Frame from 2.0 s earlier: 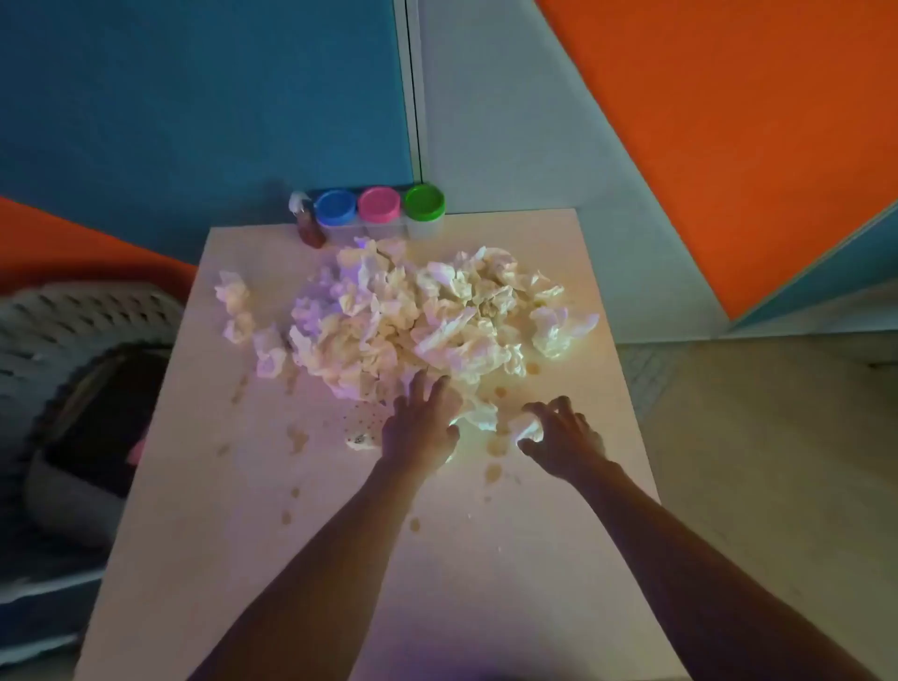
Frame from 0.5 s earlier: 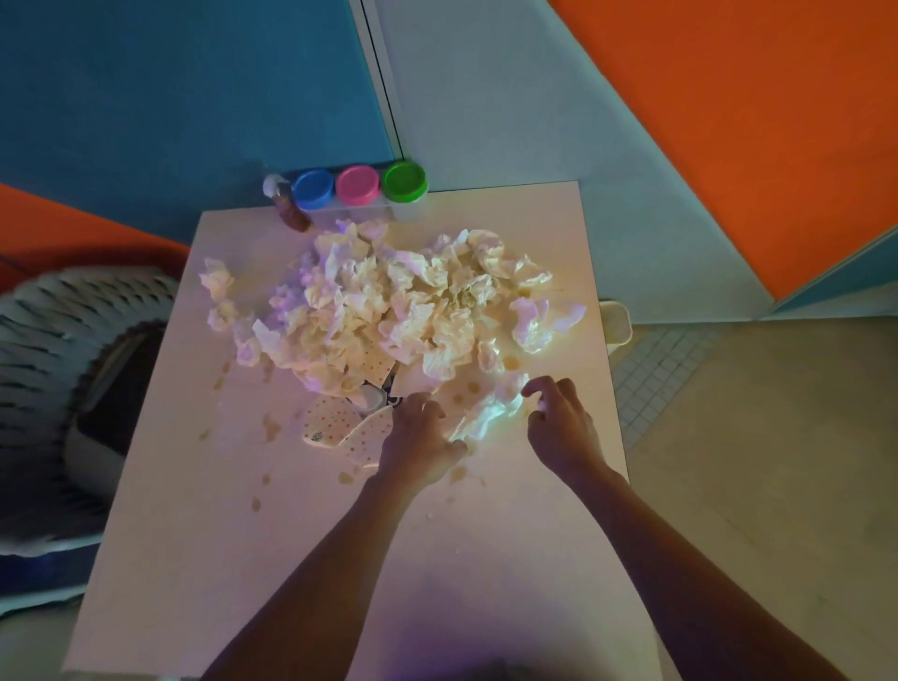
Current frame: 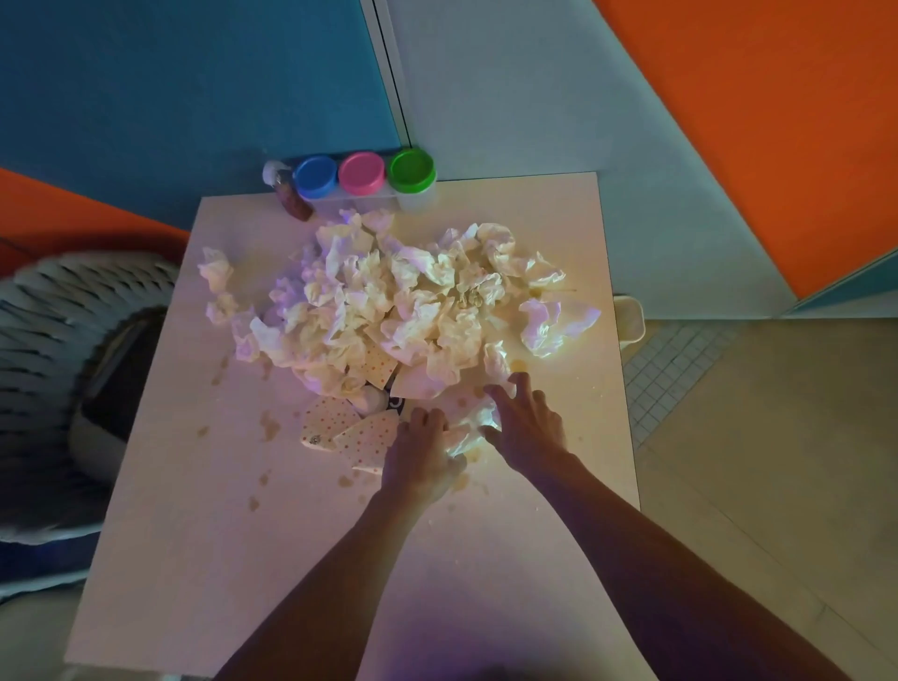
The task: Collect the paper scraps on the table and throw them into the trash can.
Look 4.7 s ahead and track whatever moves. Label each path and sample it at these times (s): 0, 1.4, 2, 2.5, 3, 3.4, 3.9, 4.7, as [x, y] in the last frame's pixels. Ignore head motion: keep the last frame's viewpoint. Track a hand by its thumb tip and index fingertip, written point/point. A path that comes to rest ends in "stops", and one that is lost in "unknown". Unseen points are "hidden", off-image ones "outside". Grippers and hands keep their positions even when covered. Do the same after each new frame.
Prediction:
bunch of crumpled white paper scraps: [457, 440] [521, 381] [501, 399] [455, 411] [438, 381] [437, 392] [432, 418] [421, 438]
bunch of crumpled white paper scraps: [490, 417] hidden [539, 367] [516, 386] [489, 376] [471, 370] [487, 391] [540, 467]
left hand: [459, 456]/[441, 429] [513, 391]/[514, 358] [500, 412]/[489, 397] [467, 414]/[451, 403] [449, 380]/[425, 357] [443, 385]/[433, 390] [436, 411]/[426, 416] [433, 446]/[418, 418]
right hand: [481, 427]/[485, 388] [557, 358]/[531, 313] [541, 375]/[549, 354] [508, 384]/[517, 376] [475, 360]/[442, 310] [488, 381]/[468, 347] [498, 411]/[493, 367] [524, 458]/[525, 386]

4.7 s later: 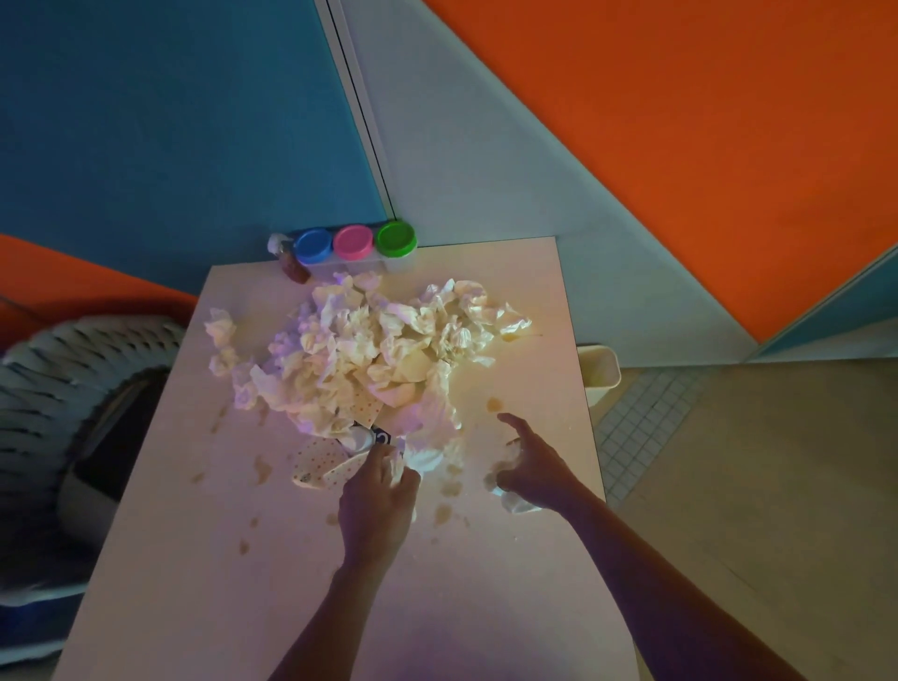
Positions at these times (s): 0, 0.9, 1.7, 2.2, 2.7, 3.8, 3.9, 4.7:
bunch of crumpled white paper scraps: [401, 465] [439, 466] [434, 464] [415, 469] [412, 476] [599, 596] [631, 604] [731, 511]
bunch of crumpled white paper scraps: [512, 491] [476, 433] [441, 412] [464, 431] [484, 492] [672, 627] [699, 634] [810, 557]
left hand: [412, 471]/[399, 448] [437, 491]/[427, 440] [438, 478]/[424, 454] [428, 469]/[408, 468] [420, 484]/[413, 470] [624, 602]/[606, 572] [661, 613]/[636, 577] [756, 516]/[742, 498]
right hand: [496, 482]/[497, 418] [471, 429]/[457, 405] [455, 422]/[438, 391] [452, 419]/[466, 410] [477, 462]/[484, 445] [652, 578]/[651, 584] [688, 596]/[686, 595] [799, 522]/[793, 531]

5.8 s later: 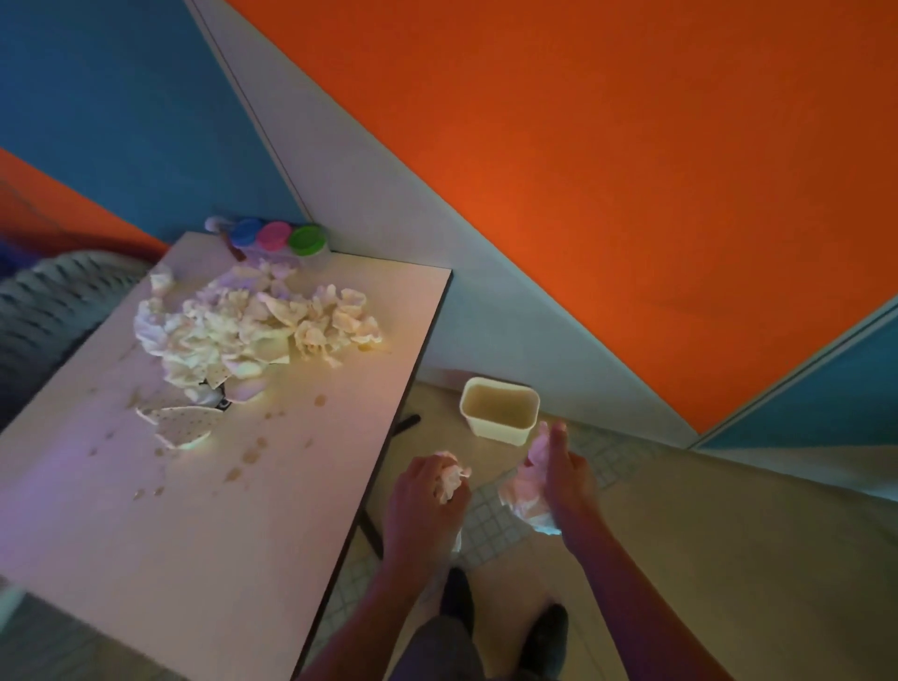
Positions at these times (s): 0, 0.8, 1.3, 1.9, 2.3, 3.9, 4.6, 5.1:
bunch of crumpled white paper scraps: [449, 480] [438, 403] [465, 388] [493, 381] [493, 393] [499, 409] hidden hidden
bunch of crumpled white paper scraps: [529, 491] [499, 431] [520, 428] [533, 415] [527, 428] [515, 415] hidden hidden
left hand: [465, 485]/[459, 467] [449, 404]/[444, 392] [474, 391]/[469, 380] [503, 377]/[494, 375] [501, 387]/[491, 387] [495, 396]/[483, 398] [508, 364]/[503, 352] [430, 329]/[423, 306]
right hand: [559, 423]/[522, 458] [498, 404]/[507, 406] [521, 401]/[521, 401] [533, 378]/[534, 392] [528, 397]/[527, 412] [515, 401]/[518, 405] [531, 382]/[525, 380] [450, 325]/[445, 320]

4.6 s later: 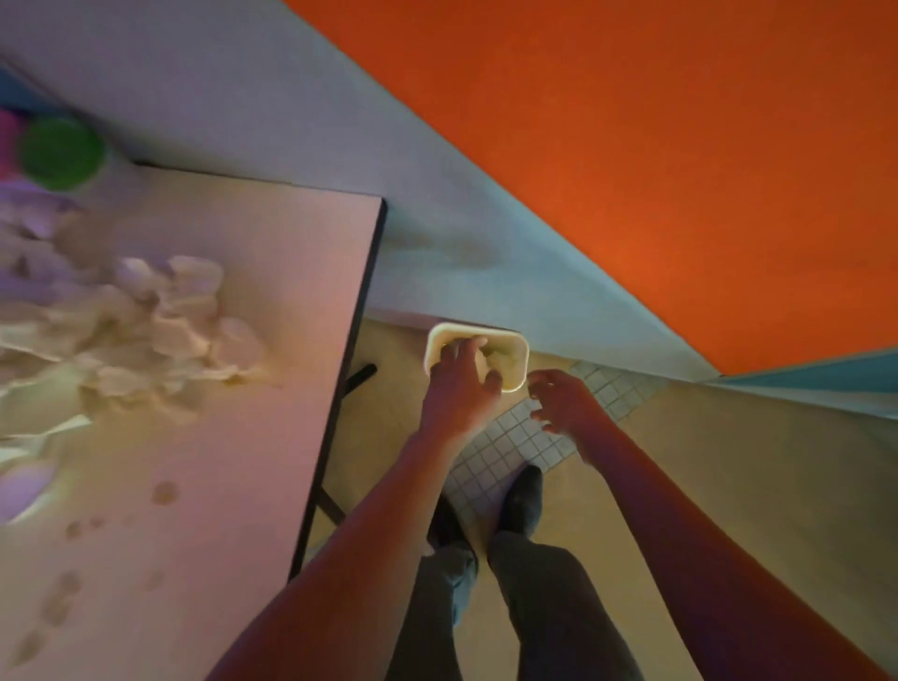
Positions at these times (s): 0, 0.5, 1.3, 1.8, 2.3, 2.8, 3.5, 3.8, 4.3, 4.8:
bunch of crumpled white paper scraps: hidden [134, 378] [134, 378] [134, 378] [148, 357] [151, 383] [167, 370] [190, 387] [66, 344] [68, 321]
bunch of crumpled white paper scraps: hidden [226, 345] [226, 345] [226, 345] [218, 354] [217, 325] [175, 282] [199, 299] [182, 263] [129, 276]
left hand: [495, 370]/[484, 341] [320, 418]/[297, 349] [115, 517]/[84, 471] [113, 416]/[52, 369] [122, 393]/[104, 343] [104, 400]/[96, 374] [157, 374]/[113, 354] [161, 390]/[150, 385] [38, 359]/[28, 322] [48, 335]/[20, 307]
right hand: [532, 390]/[522, 384] [370, 390]/[359, 366] [209, 419]/[212, 363] [202, 370]/[203, 317] [203, 375]/[186, 318] [204, 328]/[201, 322] [118, 305]/[133, 251] [162, 313]/[178, 275] [151, 275]/[143, 264] [106, 281]/[63, 245]

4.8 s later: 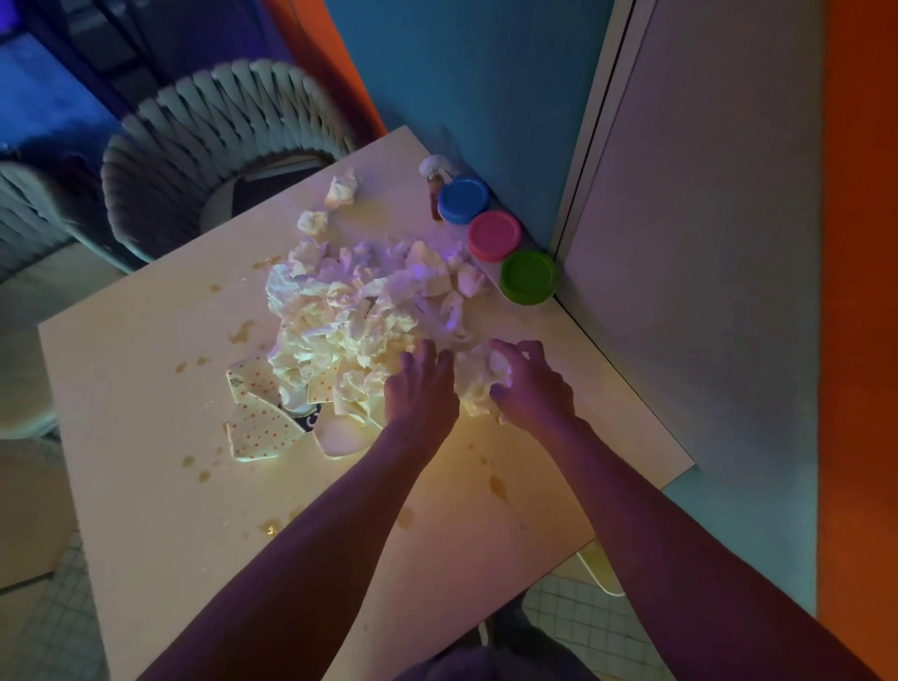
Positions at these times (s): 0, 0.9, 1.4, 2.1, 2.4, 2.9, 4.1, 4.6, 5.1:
bunch of crumpled white paper scraps: [446, 368] [454, 388] [454, 455] [411, 462] [403, 463] [450, 435] hidden [416, 473] [395, 491]
bunch of crumpled white paper scraps: [497, 369] [525, 392] [482, 407] [491, 429] [484, 380] [483, 382] [511, 432] [503, 461] [471, 446]
left hand: [446, 388]/[443, 356] [452, 401]/[441, 389] [438, 471]/[452, 432] [436, 495]/[436, 478] [424, 496]/[440, 458] [455, 436]/[441, 433] [465, 440]/[465, 427] [440, 471]/[418, 479] [402, 515]/[402, 496]
right hand: [500, 387]/[493, 342] [516, 379]/[511, 384] [469, 424]/[491, 399] [485, 420]/[499, 424] [469, 398]/[482, 367] [464, 388]/[479, 373] [494, 400]/[493, 411] [490, 430]/[485, 437] [458, 462]/[469, 426]

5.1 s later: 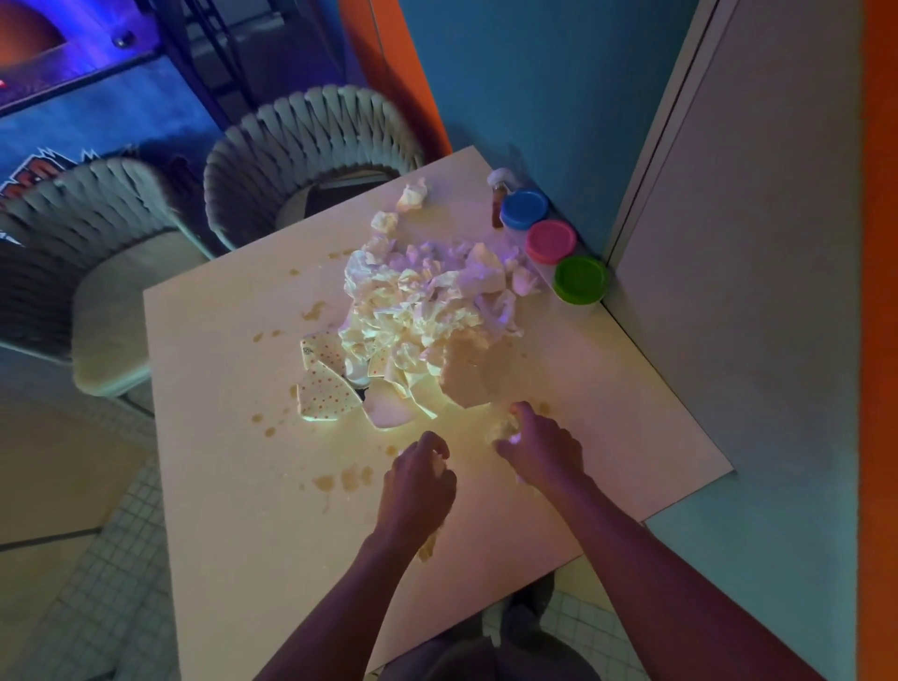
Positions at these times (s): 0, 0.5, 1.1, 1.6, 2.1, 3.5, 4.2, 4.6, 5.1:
bunch of crumpled white paper scraps: [438, 465] [418, 446] [506, 485] [639, 629] outside [650, 558] [626, 556] stops
bunch of crumpled white paper scraps: [511, 434] [497, 432] [585, 536] outside outside [666, 589] [647, 587] stops
left hand: [448, 478]/[450, 460] [436, 449]/[432, 443] [525, 491]/[521, 484] [655, 642]/[635, 615] outside [653, 556]/[650, 545] [612, 571]/[619, 551] [632, 615]/[643, 587] [671, 648]/[684, 607]
right hand: [500, 440]/[513, 411] [496, 434]/[506, 424] [581, 521]/[572, 524] outside outside [671, 572]/[668, 568] [632, 584]/[635, 570] [648, 632]/[653, 615] [698, 668]/[710, 642]

